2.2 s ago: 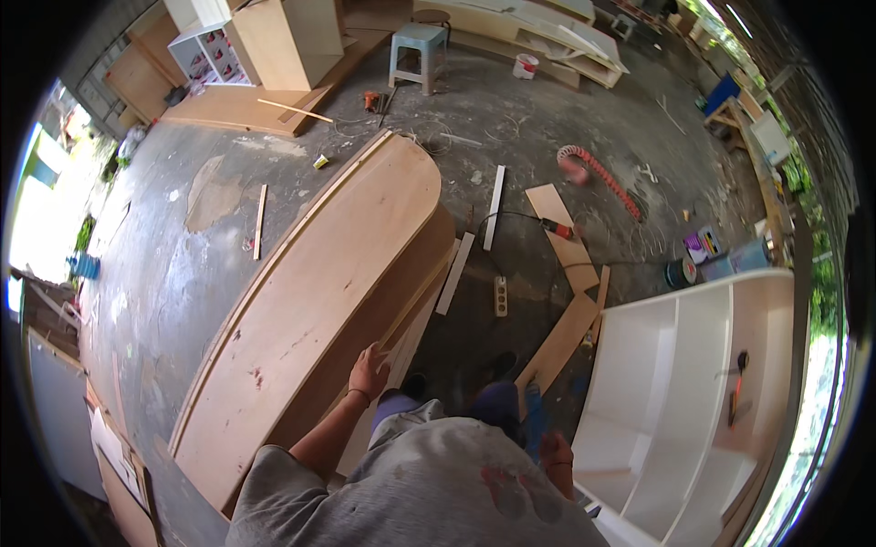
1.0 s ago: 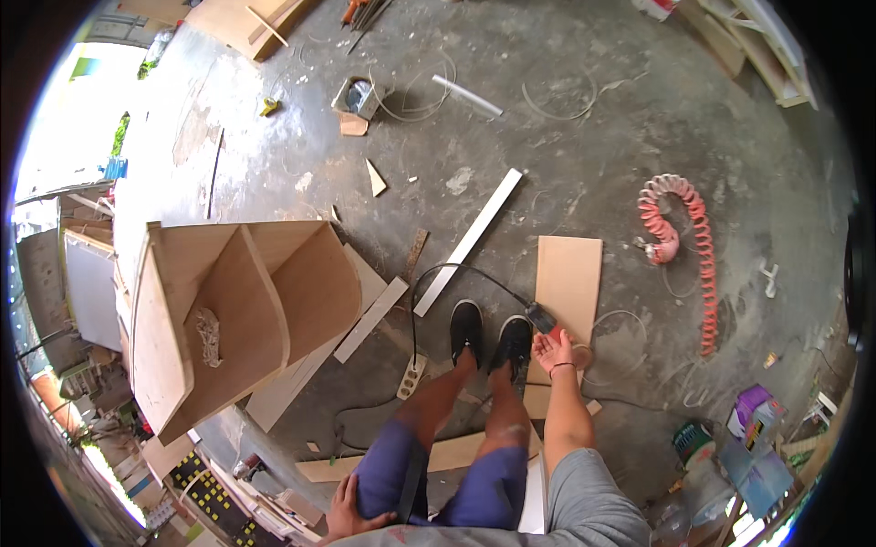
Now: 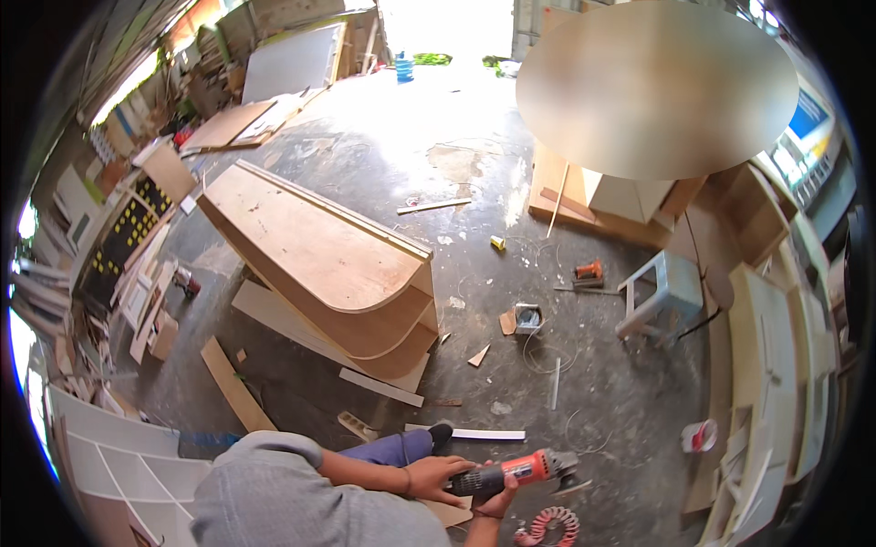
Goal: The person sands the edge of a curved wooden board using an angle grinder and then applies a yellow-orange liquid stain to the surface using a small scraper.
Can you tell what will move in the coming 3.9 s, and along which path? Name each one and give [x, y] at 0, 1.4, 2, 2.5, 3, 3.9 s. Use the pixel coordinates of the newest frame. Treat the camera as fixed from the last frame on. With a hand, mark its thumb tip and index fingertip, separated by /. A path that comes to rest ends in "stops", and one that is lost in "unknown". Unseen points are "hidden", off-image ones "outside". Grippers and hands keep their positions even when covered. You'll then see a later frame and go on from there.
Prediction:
red and black angle grinder: [517, 472] [632, 131] [473, 138] [419, 153] [401, 155] [384, 204]
cream power strip: [357, 425] hidden hidden [438, 237] [437, 212] [453, 249]
left hand: [460, 503]/[475, 461] [556, 379]/[548, 384] [508, 168]/[494, 172] [458, 165]/[445, 168] [445, 151]/[436, 160] [453, 174]/[458, 178]
right hand: [514, 475]/[502, 464] [641, 117]/[614, 118] [475, 121]/[458, 135] [406, 140]/[402, 157] [385, 150]/[387, 164] [393, 204]/[376, 204]

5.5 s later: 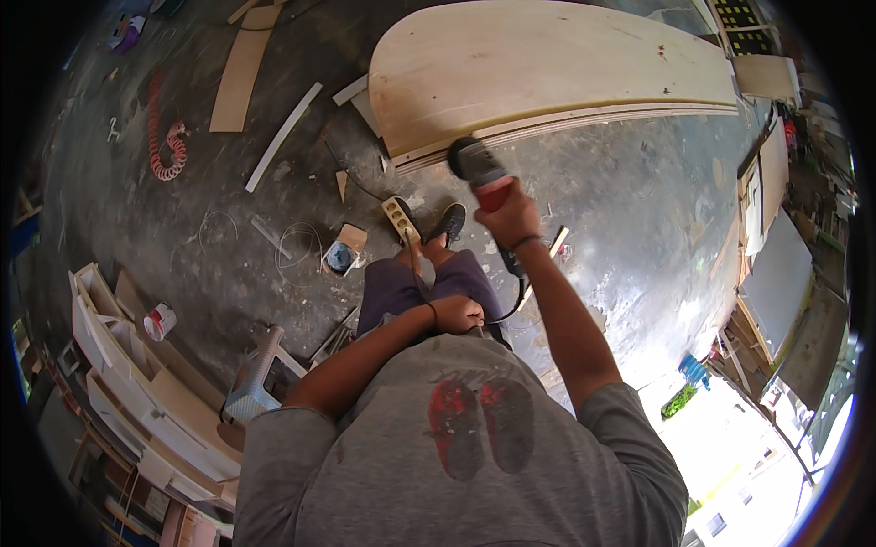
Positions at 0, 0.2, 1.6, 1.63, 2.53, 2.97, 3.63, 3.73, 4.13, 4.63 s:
red and black angle grinder: [494, 194] [460, 199] [614, 154] [606, 155] [595, 156] [649, 143] [664, 139] [658, 138] [609, 144] [574, 150]
cream power strip: [401, 220] [409, 218] [514, 165] [513, 168] [521, 160] [534, 161] [545, 157] [545, 152] [515, 168] [492, 186]
left hand: [480, 324]/[479, 324] [479, 322]/[478, 324] [601, 267]/[593, 270] [598, 269]/[591, 272] [599, 269]/[591, 272] [630, 247]/[622, 250] [643, 236]/[634, 239] [641, 237]/[632, 240] [604, 256]/[597, 258] [584, 263]/[580, 266]
right hand: [479, 211]/[506, 185] [457, 221]/[480, 190] [606, 165]/[622, 149] [600, 167]/[615, 149] [593, 176]/[607, 156] [639, 152]/[654, 143] [657, 144]/[668, 139] [652, 146]/[664, 139] [605, 158]/[616, 139] [573, 167]/[586, 143]

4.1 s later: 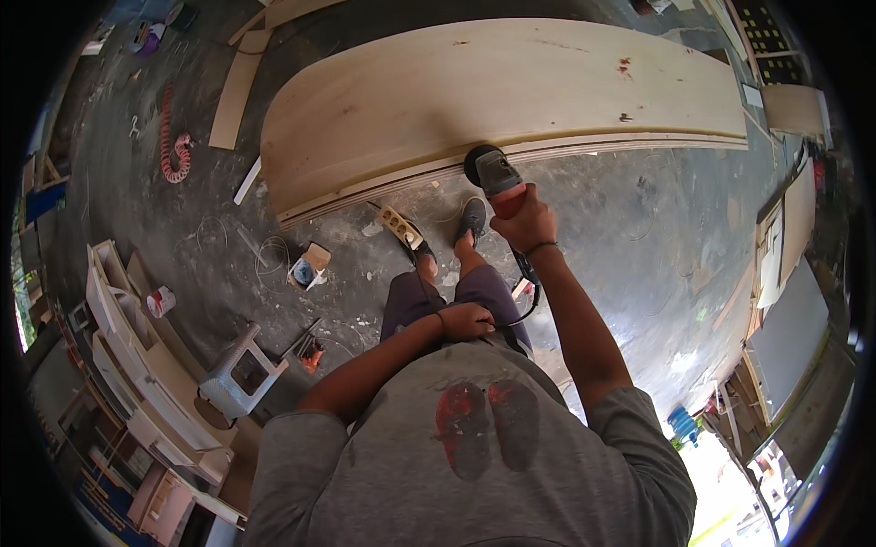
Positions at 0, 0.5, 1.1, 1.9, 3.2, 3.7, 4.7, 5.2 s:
red and black angle grinder: [508, 200] [456, 209] [465, 220] [366, 235] [702, 227] [679, 232] [621, 174] [533, 184]
cream power strip: [400, 227] [368, 247] [387, 235] [356, 256] [336, 266] [385, 274] [492, 293] [493, 299]
left hand: [491, 329]/[490, 329] [455, 336]/[459, 336] [460, 343]/[461, 342] [430, 346]/[433, 343] [386, 320]/[377, 323] [489, 433]/[483, 432] [526, 333]/[505, 347] [519, 340]/[502, 355]
right hand: [497, 218]/[523, 192] [451, 230]/[476, 200] [460, 240]/[485, 213] [374, 257]/[384, 224] [718, 216]/[702, 203] [687, 221]/[675, 209] [613, 189]/[628, 169] [540, 210]/[550, 177]

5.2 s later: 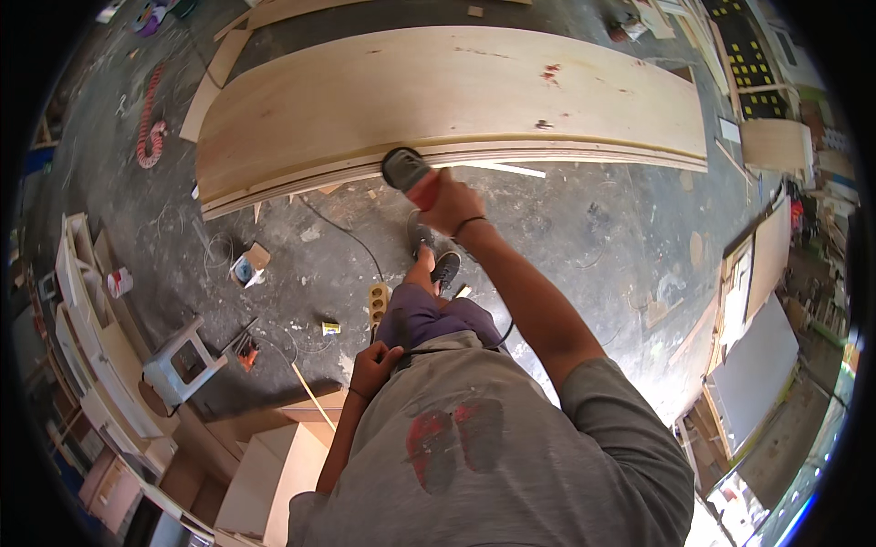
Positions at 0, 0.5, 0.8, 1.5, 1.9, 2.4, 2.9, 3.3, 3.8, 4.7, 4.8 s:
red and black angle grinder: [423, 189] [523, 186] [572, 188] [585, 193] [546, 191] [616, 191] [613, 196] [563, 195] [604, 195] [640, 187] [650, 190]
cream power strip: [378, 305] [383, 292] [389, 271] [417, 249] [431, 248] [430, 249] [445, 245] [455, 239] [448, 241] [490, 233] [495, 227]
left hand: [401, 350]/[384, 363] [400, 337]/[380, 349] [406, 322]/[382, 331] [436, 295]/[410, 303] [455, 292]/[428, 300] [451, 294]/[426, 302] [464, 290]/[438, 299] [475, 283]/[448, 291] [469, 282]/[444, 291] [516, 273]/[492, 280] [524, 274]/[500, 279]

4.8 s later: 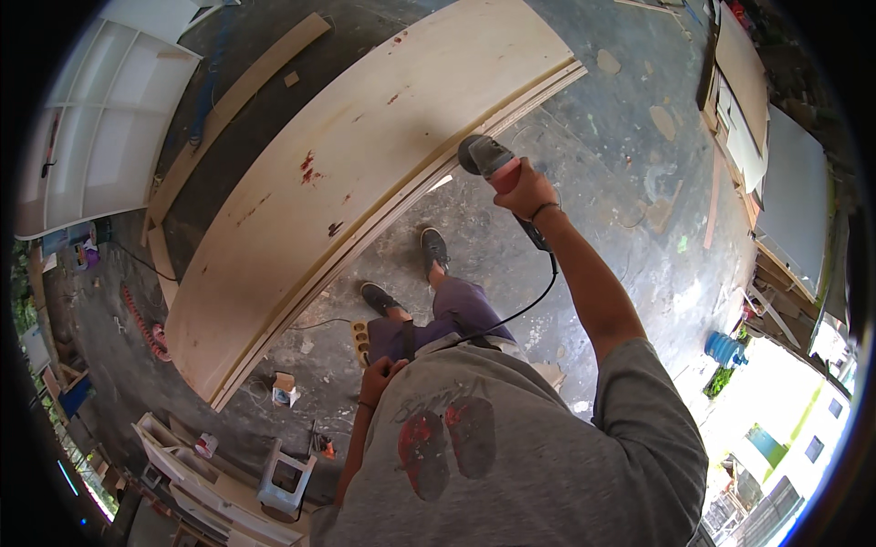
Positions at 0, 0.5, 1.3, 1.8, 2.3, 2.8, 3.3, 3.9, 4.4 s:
red and black angle grinder: [504, 175] [470, 208] [467, 207] [545, 149] [584, 118] [603, 145] [517, 164] [475, 192] [532, 159]
cream power strip: [360, 341] [361, 329] [349, 324] [372, 306] [389, 293] [380, 305] [371, 315] [372, 318] [379, 292]
left hand: [405, 363]/[391, 374] [403, 357]/[390, 369] [386, 352]/[373, 365] [426, 323]/[408, 337] [458, 299]/[439, 314] [413, 303]/[414, 318] [417, 319]/[411, 338] [410, 328]/[405, 347] [439, 296]/[430, 317]
right hand: [500, 198]/[519, 169] [475, 233]/[490, 201] [469, 230]/[485, 200] [542, 167]/[559, 144] [577, 133]/[595, 117] [606, 134]/[588, 133] [513, 187]/[529, 154] [478, 215]/[488, 180] [532, 178]/[543, 148]

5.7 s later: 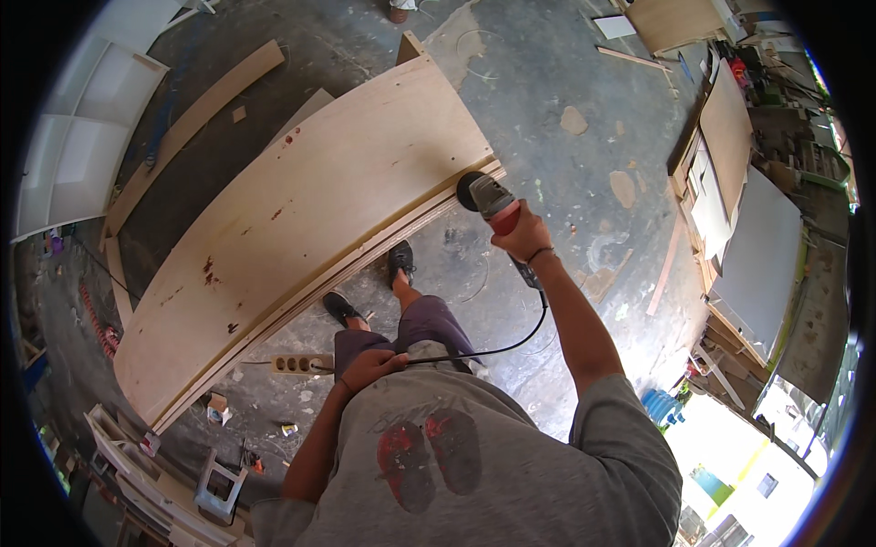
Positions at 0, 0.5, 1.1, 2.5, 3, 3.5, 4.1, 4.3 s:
red and black angle grinder: [504, 216] [530, 208] [528, 209] [425, 285] [403, 286] [349, 314] [251, 390] [266, 406]
cream power strip: [301, 364] [309, 354] [315, 351] [303, 396] [292, 406] [290, 423] [309, 449] [318, 463]
left hand: [404, 356]/[389, 374] [409, 353]/[396, 367] [403, 355]/[386, 372] [360, 413]/[354, 427] [341, 427]/[337, 440] [342, 439]/[340, 452] [352, 460]/[360, 460] [363, 457]/[366, 441]
right hand: [496, 239]/[515, 209] [518, 223]/[541, 199] [517, 224]/[538, 201] [418, 302]/[437, 272] [394, 307]/[413, 275] [348, 335]/[357, 302] [268, 407]/[259, 377] [271, 425]/[259, 395]

